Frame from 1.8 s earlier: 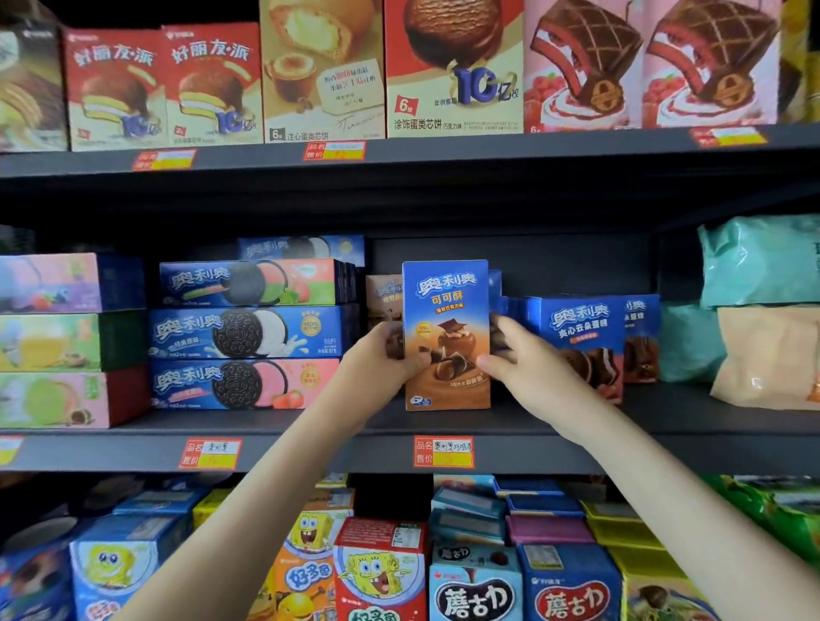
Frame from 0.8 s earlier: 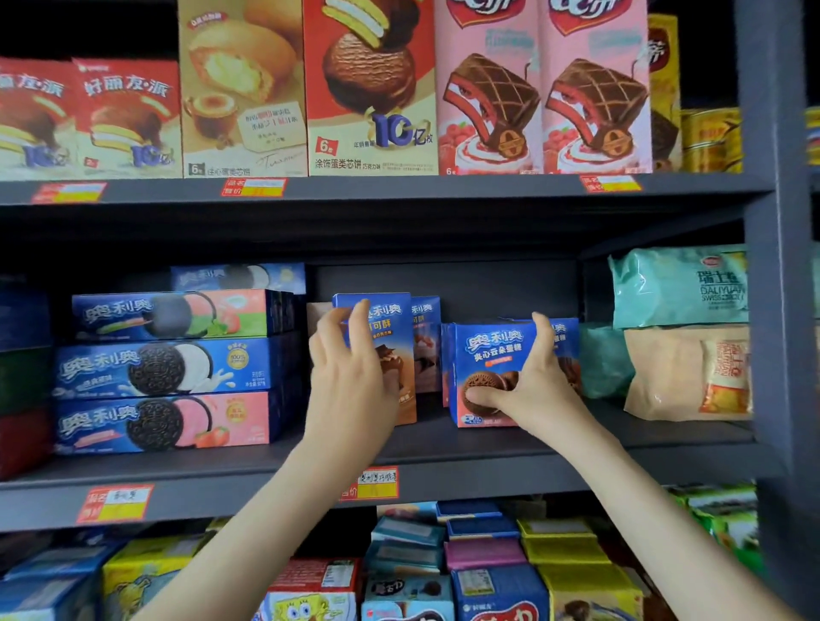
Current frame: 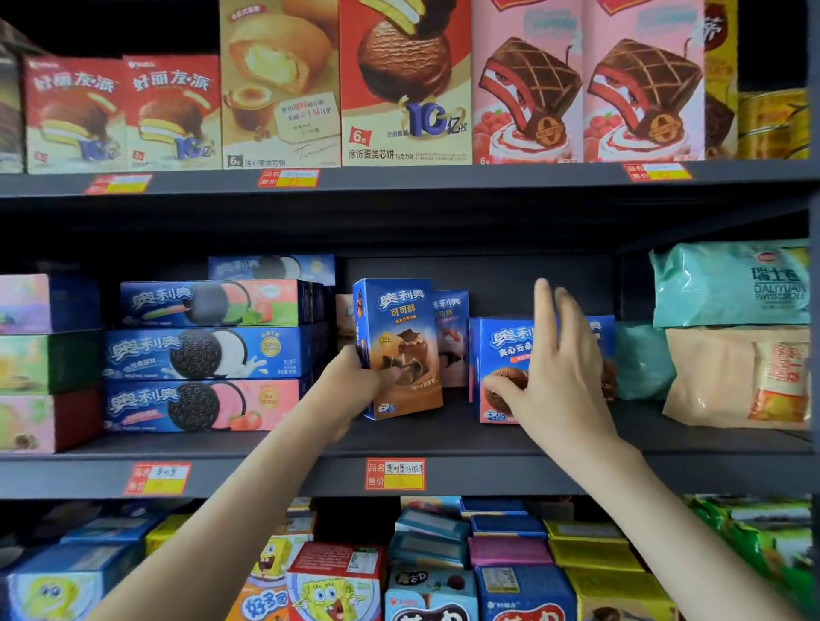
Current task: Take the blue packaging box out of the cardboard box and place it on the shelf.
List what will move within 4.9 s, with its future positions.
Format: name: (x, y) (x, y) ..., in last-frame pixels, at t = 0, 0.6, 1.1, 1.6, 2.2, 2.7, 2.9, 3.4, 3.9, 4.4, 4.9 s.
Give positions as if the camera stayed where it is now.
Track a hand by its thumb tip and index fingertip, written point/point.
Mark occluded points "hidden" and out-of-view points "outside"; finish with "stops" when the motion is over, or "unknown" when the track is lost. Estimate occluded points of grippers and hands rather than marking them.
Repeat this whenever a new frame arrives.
blue and brown Oreo wafer box: (400, 347) (378, 352) (393, 350) (398, 337) (409, 339) (430, 339) (431, 338) (435, 347) stops
left hand: (397, 370)/(387, 357) (365, 372)/(359, 370) (380, 369)/(377, 371) (378, 360)/(379, 360) (388, 352)/(387, 355) (397, 365)/(408, 372) (397, 370)/(411, 377) (357, 439)/(364, 408) outside unknown
right hand: (484, 375)/(542, 282) (417, 370)/(424, 319) (437, 393)/(441, 386) (429, 385)/(397, 367) (419, 390)/(420, 381) (421, 386)/(424, 376) (417, 384)/(419, 373) (373, 439)/(374, 404) outside outside outside

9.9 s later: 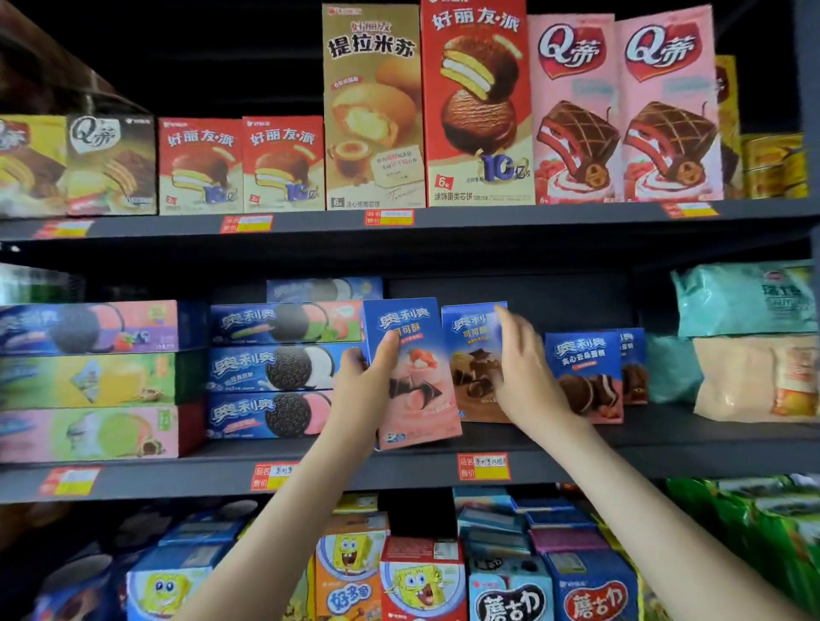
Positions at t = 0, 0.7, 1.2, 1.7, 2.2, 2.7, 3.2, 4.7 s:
blue and pink Oreo wafer box: (411, 371) (378, 359) (388, 365) (410, 371) (428, 363) (430, 360) (449, 364) (385, 330)
blue and brown Oreo wafer box: (474, 361) (484, 348) (486, 350) (483, 357) (469, 345) (483, 349) (499, 363) (469, 364)
left hand: (397, 319)/(392, 348) (362, 317)/(356, 337) (376, 326)/(373, 338) (393, 329)/(393, 348) (404, 324)/(402, 345) (414, 326)/(402, 336) (428, 318)/(421, 340) (371, 294)/(362, 306)
right hand: (501, 372)/(499, 303) (485, 395)/(447, 363) (488, 399)/(447, 369) (492, 374)/(461, 314) (474, 385)/(440, 335) (476, 389)/(438, 349) (518, 336)/(491, 300) (462, 353)/(456, 321)

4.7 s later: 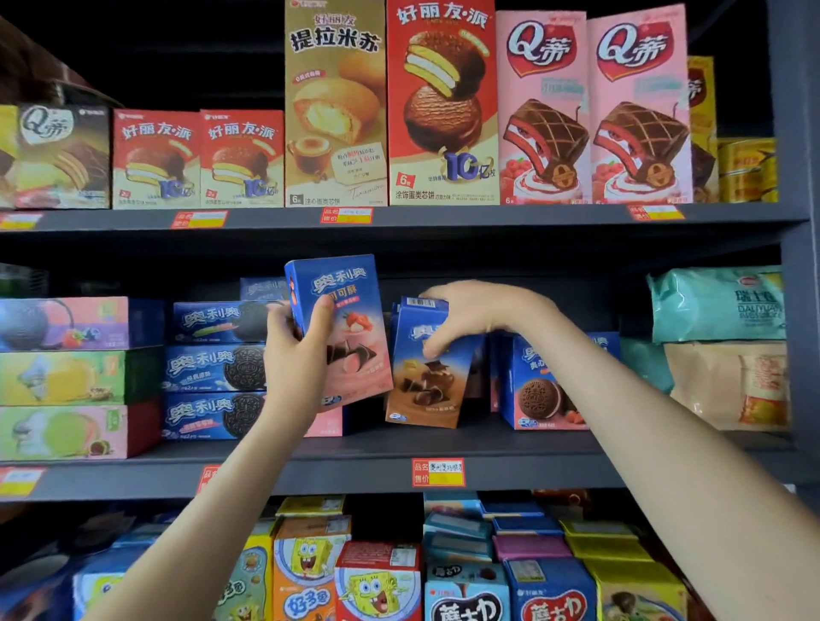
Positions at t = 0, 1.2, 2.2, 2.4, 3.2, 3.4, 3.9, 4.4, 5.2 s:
blue and pink Oreo wafer box: (342, 330) (370, 335) (425, 357) (430, 321) hidden hidden hidden hidden hidden
blue and brown Oreo wafer box: (430, 366) (462, 366) (485, 360) (471, 364) (462, 367) (464, 366) (455, 366) (468, 364) (461, 364)
left hand: (327, 293)/(320, 305) (366, 302)/(346, 309) (426, 334)/(410, 338) (433, 328)/(447, 346) (476, 388)/(458, 366) (477, 367)/(452, 340) (460, 364)/(446, 341) (466, 356)/(462, 345) (456, 359)/(416, 314)
right hand: (424, 355)/(422, 322) (468, 356)/(443, 305) (492, 350)/(464, 317) (480, 352)/(456, 310) (479, 371)/(457, 303) (464, 343)/(462, 287) (471, 361)/(466, 323) (476, 319)/(489, 285) (529, 402)/(569, 348)

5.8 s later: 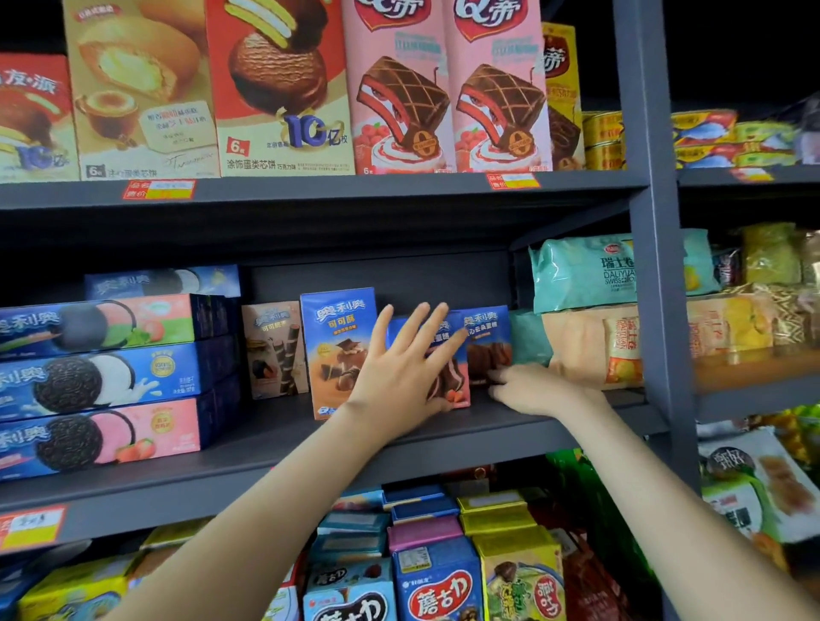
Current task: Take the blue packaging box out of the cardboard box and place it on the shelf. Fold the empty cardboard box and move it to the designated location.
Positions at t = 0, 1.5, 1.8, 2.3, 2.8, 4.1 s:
left hand: (440, 410)/(450, 331) (204, 327)/(209, 315) (182, 316)/(192, 311) (185, 316)/(191, 313) (207, 346)/(214, 342) outside
right hand: (490, 389)/(487, 379) (274, 385)/(256, 332) (261, 378)/(253, 342) (264, 384)/(258, 344) (232, 364)/(234, 351) outside

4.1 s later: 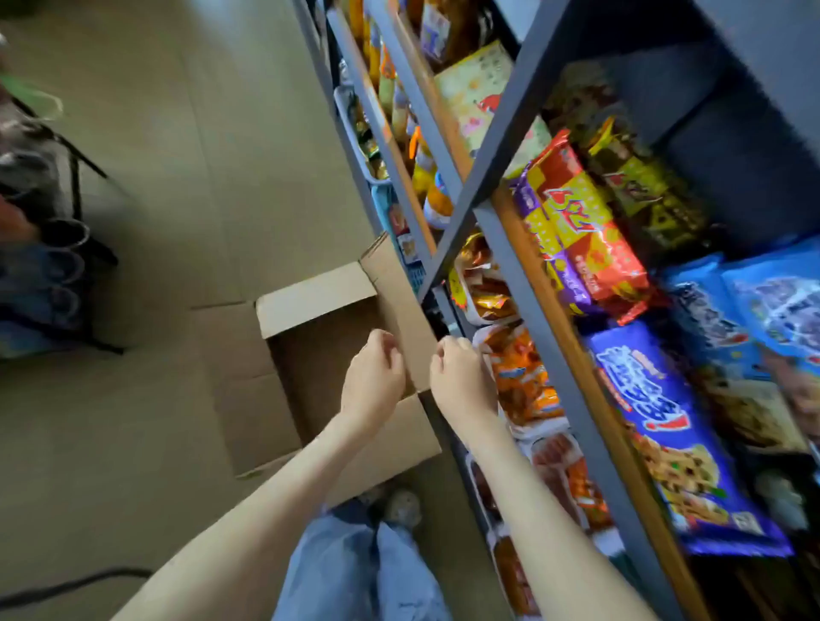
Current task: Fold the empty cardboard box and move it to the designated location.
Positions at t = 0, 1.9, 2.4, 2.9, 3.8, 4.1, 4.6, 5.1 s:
open cardboard box: (333, 371) (329, 363) (333, 368) (335, 377) (318, 356) (323, 355) (317, 355) (315, 354)
left hand: (396, 343)/(398, 340) (289, 434)/(279, 421) (302, 444)/(274, 426) (284, 457)/(264, 435) (296, 450)/(290, 409) (340, 420)/(340, 422) (323, 403)/(310, 379) (330, 419)/(329, 394)
right hand: (442, 349)/(440, 350) (400, 387)/(402, 364) unknown

